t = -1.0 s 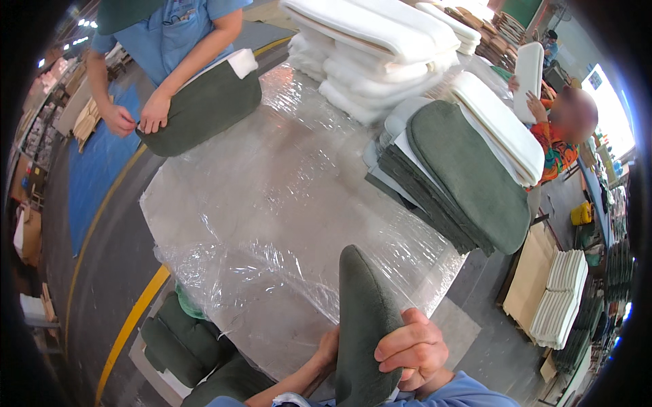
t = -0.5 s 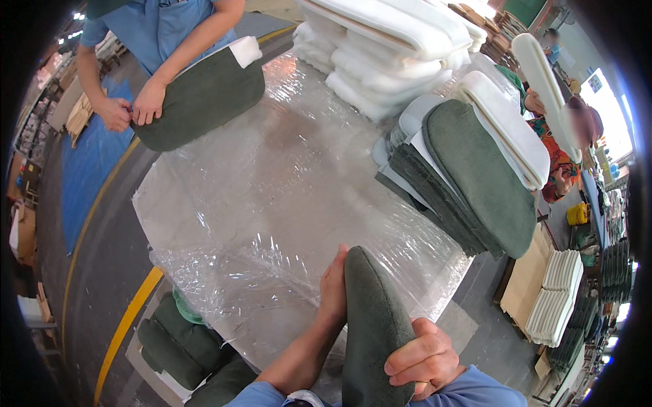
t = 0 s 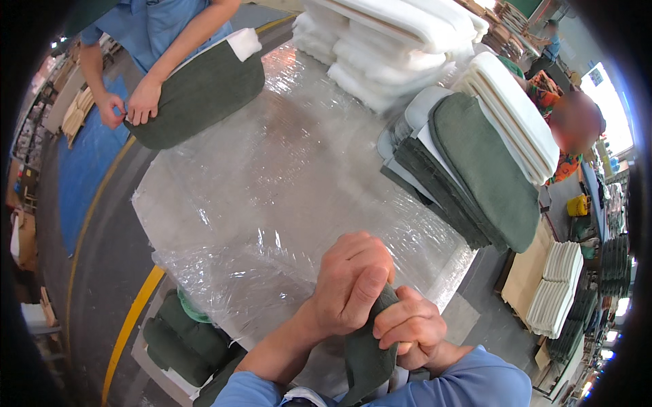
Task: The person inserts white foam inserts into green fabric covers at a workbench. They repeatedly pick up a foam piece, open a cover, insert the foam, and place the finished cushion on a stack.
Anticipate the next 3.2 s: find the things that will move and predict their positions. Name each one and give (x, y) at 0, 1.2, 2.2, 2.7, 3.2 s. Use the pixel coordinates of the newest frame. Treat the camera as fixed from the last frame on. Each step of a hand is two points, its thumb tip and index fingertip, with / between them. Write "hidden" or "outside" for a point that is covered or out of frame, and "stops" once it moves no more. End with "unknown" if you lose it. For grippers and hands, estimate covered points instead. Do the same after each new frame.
green fabric cover with white foam insert: (369, 341) (354, 338) (376, 346) (407, 349) (399, 341)
left hand: (385, 268)/(381, 279) (322, 225)/(331, 223) outside/(317, 394) (398, 375)/(395, 349) (446, 270)/(455, 257)
right hand: (394, 353)/(383, 344) (374, 264)/(353, 261) (475, 226)/(444, 237) (452, 285)/(458, 263) (460, 260)/(450, 266)

